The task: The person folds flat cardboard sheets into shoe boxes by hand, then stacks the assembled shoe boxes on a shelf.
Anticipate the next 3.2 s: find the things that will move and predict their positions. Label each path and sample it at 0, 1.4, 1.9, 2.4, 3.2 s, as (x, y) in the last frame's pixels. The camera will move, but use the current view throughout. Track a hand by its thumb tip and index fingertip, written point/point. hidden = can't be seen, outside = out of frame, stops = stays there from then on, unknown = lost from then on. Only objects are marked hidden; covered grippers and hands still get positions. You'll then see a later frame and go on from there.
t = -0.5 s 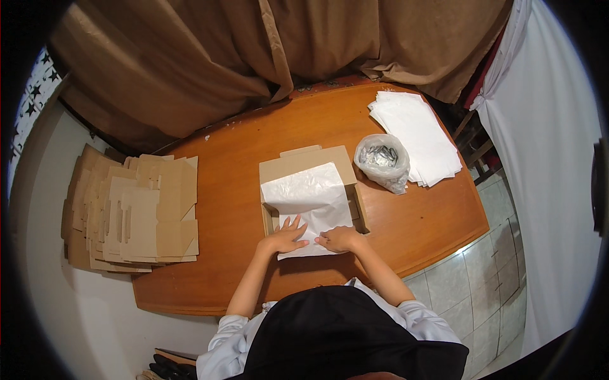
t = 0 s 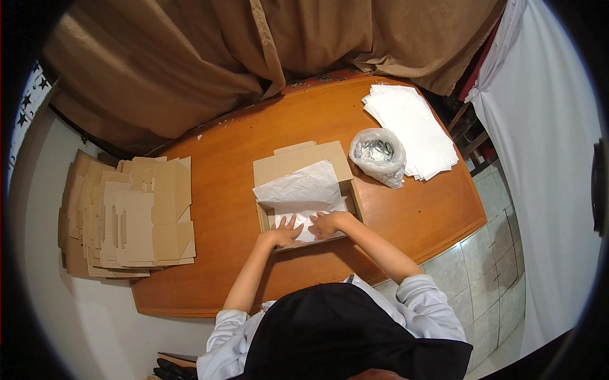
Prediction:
white tissue paper sheet: (301, 199) (312, 232) stops
open cardboard shoe box: (305, 192) (307, 208) stops
left hand: (305, 246)/(302, 225) (284, 261)/(301, 229) (293, 259)/(304, 229) (301, 263)/(301, 258) (305, 263)/(306, 262)
right hand: (316, 240)/(307, 229) (340, 235)/(331, 215) (333, 244)/(330, 228) (336, 259)/(333, 254) (338, 254)/(333, 253)

